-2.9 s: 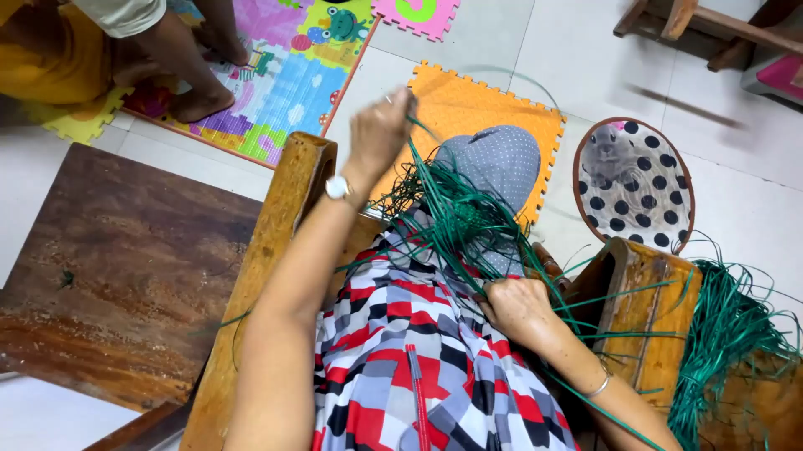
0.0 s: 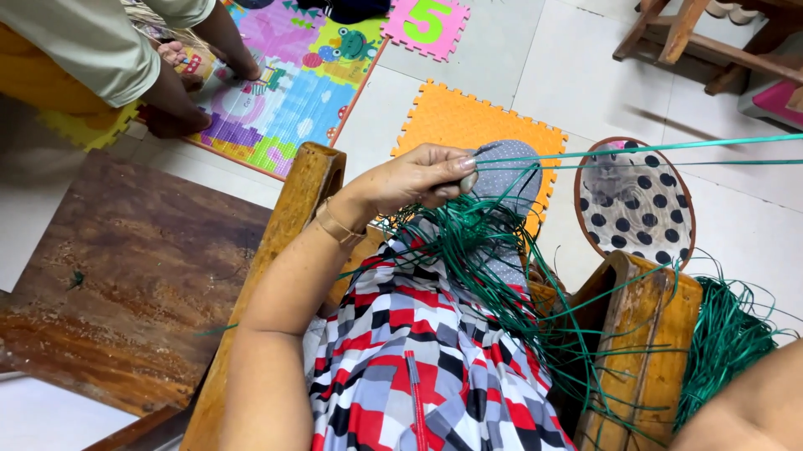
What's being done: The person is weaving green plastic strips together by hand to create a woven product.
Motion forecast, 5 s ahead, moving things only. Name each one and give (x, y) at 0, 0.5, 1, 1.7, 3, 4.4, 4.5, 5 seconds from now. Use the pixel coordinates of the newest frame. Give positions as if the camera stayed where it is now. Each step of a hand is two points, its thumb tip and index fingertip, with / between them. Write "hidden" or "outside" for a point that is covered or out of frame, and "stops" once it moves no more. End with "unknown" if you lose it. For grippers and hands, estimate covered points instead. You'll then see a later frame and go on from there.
green woven piece with loose strip ends: (467, 228) (467, 228) (467, 228) (460, 217) (475, 207) (464, 209) stops
single green plastic strip: (627, 153) (612, 154) (511, 102) (401, 245) (386, 223) (363, 217) (358, 218) (362, 225)
left hand: (472, 160)/(471, 189) (433, 156)/(439, 181) (219, 179)/(224, 174) (327, 213)/(330, 210) (458, 319)/(419, 343) (454, 224)/(443, 221) (451, 218)/(435, 220) (461, 224)/(460, 225)

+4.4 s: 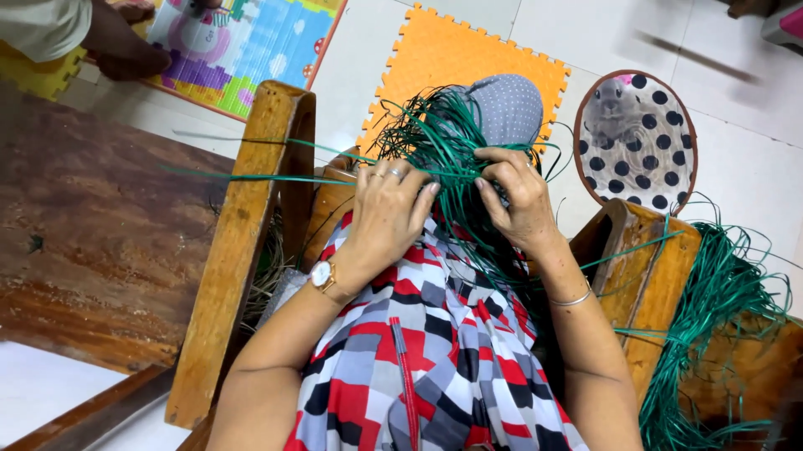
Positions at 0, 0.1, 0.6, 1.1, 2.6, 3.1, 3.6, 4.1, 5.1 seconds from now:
left hand: (437, 187)/(425, 184) (434, 180)/(416, 182) (446, 186)/(445, 186) (446, 189)/(446, 188) (437, 177)/(437, 180) (438, 177)/(440, 177) (440, 180)/(442, 180) (440, 179)/(446, 175) (450, 186)/(449, 185)
right hand: (476, 177)/(484, 184) (475, 179)/(483, 184) (474, 180)/(483, 185) (475, 180)/(483, 185) (527, 161)/(526, 164) (522, 210)/(568, 110) (448, 174)/(449, 171) (451, 191)/(451, 189) (453, 180)/(457, 177)

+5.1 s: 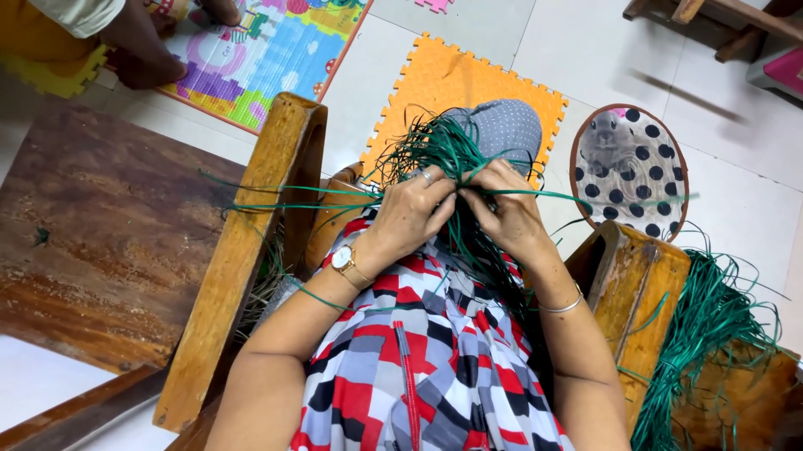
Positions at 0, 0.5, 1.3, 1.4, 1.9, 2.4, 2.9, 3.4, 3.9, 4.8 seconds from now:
left hand: (456, 193)/(455, 193) (454, 195)/(455, 190) (449, 192)/(450, 193) (450, 193)/(453, 193) (458, 202)/(451, 197) (459, 191)/(455, 190) (465, 199)/(459, 188) (453, 174)/(449, 179) (465, 178)/(448, 187) (452, 164)/(432, 184)
right hand: (459, 188)/(463, 185) (466, 191)/(461, 197) (464, 195)/(458, 200) (468, 192)/(458, 194) (467, 185)/(457, 185) (466, 190)/(461, 187) (475, 184)/(469, 184) (450, 219)/(460, 224) (432, 216)/(441, 196) (771, 188)/(754, 190)

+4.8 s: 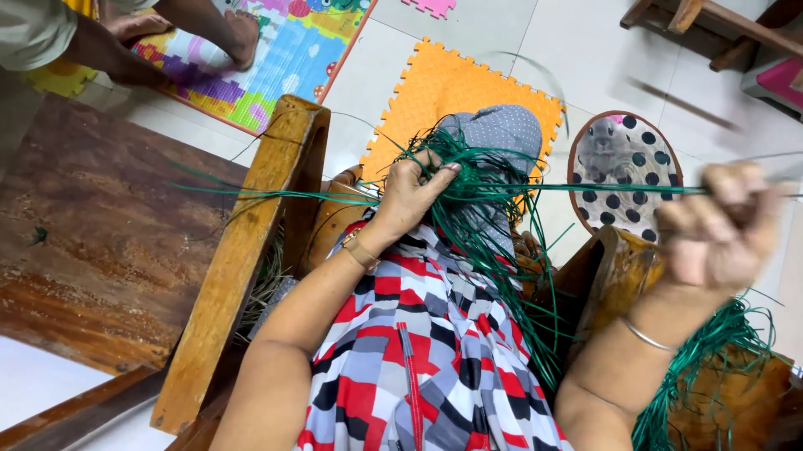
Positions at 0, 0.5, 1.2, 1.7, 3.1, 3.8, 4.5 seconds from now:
tied bundle of green plastic strips: (696, 351) (696, 351) (696, 351) (696, 351) (692, 350) (720, 278) (682, 268)
left hand: (456, 166)/(436, 186) (457, 170)/(444, 179) (336, 42)/(316, 62) (463, 227)/(498, 183) (522, 263)/(528, 255) (547, 198)/(555, 199) (572, 188)/(578, 188)
right hand: (769, 193)/(752, 195) (532, 208)/(551, 177) (447, 240)/(471, 248) (443, 251)/(455, 244) (658, 355)/(685, 365) (730, 320)/(731, 323) (717, 323)/(703, 313)

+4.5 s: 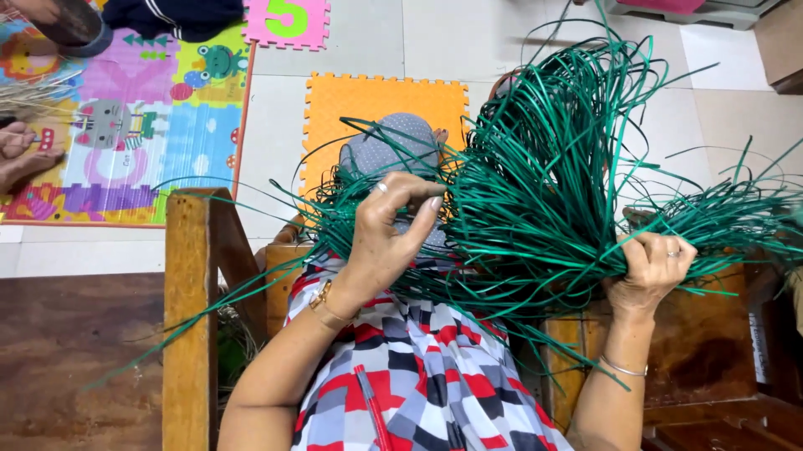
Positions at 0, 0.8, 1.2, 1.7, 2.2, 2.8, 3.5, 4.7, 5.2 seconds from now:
tied bundle of green plastic strips: (583, 213) (577, 223) (591, 229) (611, 226) (597, 223) (635, 221) (600, 293) stops
single green plastic strip: hidden hidden hidden (441, 187) (433, 172) (419, 195) (165, 129) (407, 159) (421, 158)
left hand: (437, 198)/(442, 195) (319, 148)/(329, 127) (365, 176)/(362, 190) (383, 199)/(389, 197) (389, 191)/(399, 204) (240, 182)/(249, 189) (225, 200)/(230, 196) (255, 147)/(258, 153) (186, 153)/(188, 157)
right hand: (636, 248)/(620, 244) (630, 245)/(620, 247) (640, 247)/(647, 259) (620, 271)/(670, 252) (613, 266)/(658, 251) (659, 245)/(681, 269) (658, 243)/(680, 227) (553, 171)/(555, 183) (657, 161)/(654, 171)

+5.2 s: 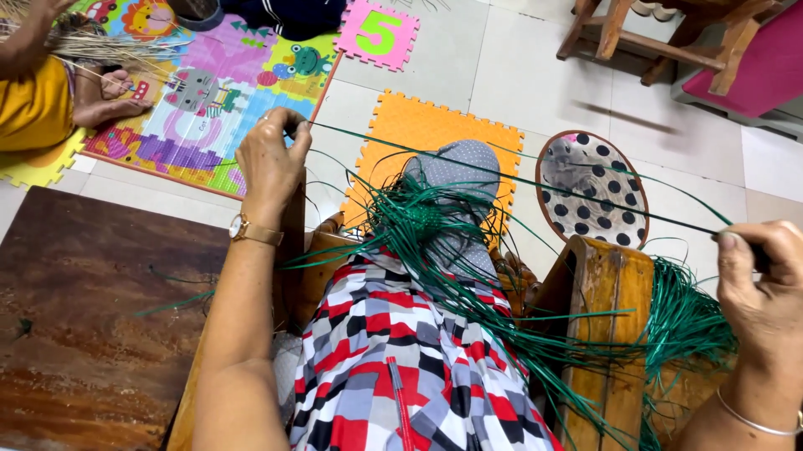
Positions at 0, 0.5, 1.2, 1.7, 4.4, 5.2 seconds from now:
single green plastic strip: (508, 177) (537, 104) (469, 201) (452, 188) (479, 93) (472, 158)
left hand: (300, 125)/(299, 128) (353, 145)/(349, 139) (464, 215)/(465, 211) (433, 213)/(440, 219) (68, 104)/(105, 126) (357, 157)/(356, 156)
right hand: (731, 231)/(725, 240) (708, 175)/(718, 159) (473, 206)/(467, 206) (471, 179)/(463, 177) unknown

